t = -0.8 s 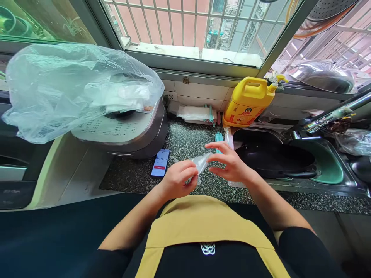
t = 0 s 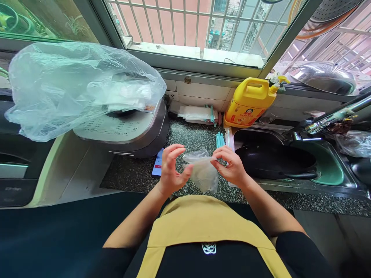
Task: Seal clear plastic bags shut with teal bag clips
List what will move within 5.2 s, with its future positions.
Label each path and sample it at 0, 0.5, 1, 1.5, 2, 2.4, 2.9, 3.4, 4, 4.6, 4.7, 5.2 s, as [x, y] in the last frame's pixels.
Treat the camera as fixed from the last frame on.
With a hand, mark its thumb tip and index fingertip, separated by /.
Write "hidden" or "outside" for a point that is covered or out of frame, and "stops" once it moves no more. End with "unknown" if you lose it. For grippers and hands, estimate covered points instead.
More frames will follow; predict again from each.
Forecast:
small clear plastic bag: [202, 170] [201, 161] [201, 169] [204, 174] [197, 174] [198, 171] [202, 171] [204, 167] [204, 162] [194, 157] [196, 158] [203, 158]
left hand: [194, 164]/[192, 154] [197, 169]/[199, 171] [190, 173]/[194, 175] [202, 188]/[205, 189] [195, 163]/[195, 167] [194, 156]/[193, 162] [203, 161]/[202, 166] [192, 156]/[194, 152] [205, 161]/[201, 161] [179, 158]/[176, 156] [180, 155]/[180, 152] [192, 158]/[191, 166]
right hand: [209, 160]/[211, 164] [222, 157]/[214, 162] [218, 163]/[211, 169] [205, 160]/[202, 161] [205, 172]/[203, 160] [206, 173]/[207, 175] [207, 170]/[207, 166] [212, 156]/[216, 163] [202, 153]/[206, 158] [201, 152]/[204, 157] [203, 151]/[206, 156] [211, 145]/[213, 150]

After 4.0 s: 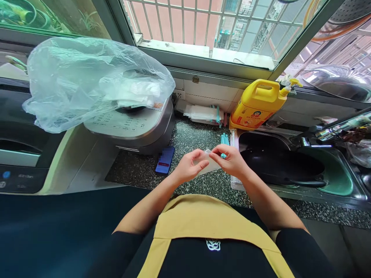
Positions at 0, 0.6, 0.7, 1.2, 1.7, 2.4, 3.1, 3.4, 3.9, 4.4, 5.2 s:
small clear plastic bag: [209, 163] [199, 158] [200, 158] [208, 158] [209, 158] [214, 167] [205, 165] [204, 165] [201, 163] [206, 171] [201, 171]
left hand: [210, 162]/[206, 162] [183, 157]/[180, 155] [184, 154]/[184, 151] [197, 158]/[195, 166] [195, 163]/[194, 166] [214, 161]/[209, 165] [203, 167]/[205, 149] [200, 163]/[207, 163] [197, 161]/[202, 161] [200, 172]/[208, 174] [196, 169]/[203, 169]
right hand: [208, 153]/[211, 159] [206, 153]/[209, 158] [208, 152]/[211, 157] [217, 146]/[218, 152] [220, 143]/[221, 149] [209, 153]/[213, 156] [216, 156]/[219, 161] [218, 161]/[216, 157] [203, 178]/[205, 182] [211, 163]/[210, 158] [218, 153]/[218, 155]

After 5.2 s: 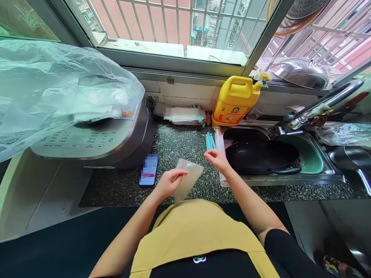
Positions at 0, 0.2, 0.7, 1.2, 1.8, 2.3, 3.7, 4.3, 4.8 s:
small clear plastic bag: [187, 178] [181, 177] [176, 176] [174, 173] [174, 175] [177, 179] [184, 176] [184, 185] [183, 186]
teal bag clip: hidden hidden hidden [212, 144] [211, 145] [210, 147] [195, 160] [194, 170] [193, 175]
left hand: [182, 176]/[189, 175] [176, 174]/[182, 173] [171, 173]/[177, 172] [169, 170]/[175, 170] [171, 171]/[175, 170] [173, 176]/[179, 175] [178, 171]/[185, 170] [180, 174]/[185, 170] [174, 169]/[184, 175]
right hand: [203, 155]/[203, 157] [212, 152]/[212, 154] [210, 152]/[212, 151] [209, 152]/[212, 153] [212, 152]/[213, 153] [212, 154]/[214, 154] [204, 168]/[207, 169] [207, 177]/[209, 176] [208, 178]/[207, 177]

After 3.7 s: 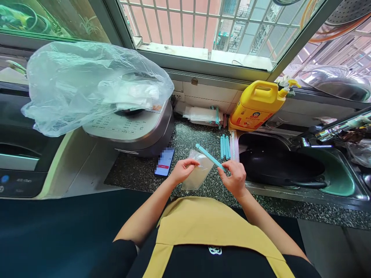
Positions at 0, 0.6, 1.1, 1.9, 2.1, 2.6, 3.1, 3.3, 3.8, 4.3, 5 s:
small clear plastic bag: [198, 171] [199, 179] [198, 179] [198, 180] [198, 180] [195, 177] [195, 177] [196, 177] [205, 171] [203, 176] [202, 173]
teal bag clip: [210, 158] [209, 166] [208, 171] [207, 170] [207, 171] [210, 169] [228, 166] [232, 166] [221, 167] [224, 171] [236, 175]
left hand: [193, 166]/[199, 166] [197, 167]/[201, 165] [192, 161]/[199, 169] [193, 163]/[198, 172] [192, 163]/[198, 172] [190, 161]/[195, 170] [187, 159]/[193, 169] [187, 160]/[194, 168] [200, 177]/[204, 179] [200, 171]/[199, 158] [198, 165]/[198, 167]
right hand: [219, 166]/[222, 168] [221, 175]/[223, 174] [222, 177]/[222, 175] [222, 176]/[218, 170] [222, 175]/[217, 170] [225, 174]/[223, 170] [239, 167]/[236, 164] [243, 166]/[241, 162] [222, 169]/[219, 167] [220, 171]/[220, 174] [235, 179]/[233, 180]

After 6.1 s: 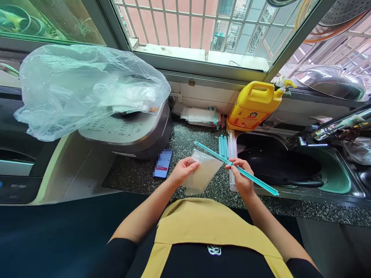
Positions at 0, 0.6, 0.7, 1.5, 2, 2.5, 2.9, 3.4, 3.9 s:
teal bag clip: [231, 163] [228, 165] [227, 166] [223, 166] [222, 167] [222, 166] [222, 164] [215, 166] [203, 165]
right hand: [232, 165]/[232, 165] [222, 165]/[226, 166] [222, 165]/[226, 166] [218, 164]/[222, 165] [217, 164]/[221, 166] [216, 165]/[220, 165] [220, 166]/[224, 161] [221, 171]/[221, 168] [219, 171]/[214, 166]

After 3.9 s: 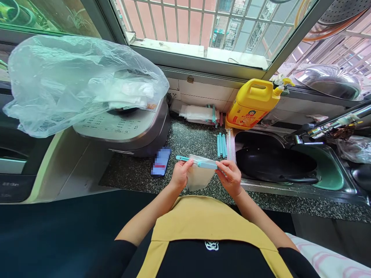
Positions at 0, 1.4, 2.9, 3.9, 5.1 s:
left hand: [195, 159]/[194, 162] [198, 168]/[195, 166] [196, 164]/[195, 166] [202, 165]/[200, 168] [199, 157]/[195, 160]
right hand: [217, 169]/[212, 163] [214, 169]/[213, 167] [210, 173]/[210, 167] [202, 170]/[203, 173] [205, 168]/[207, 167]

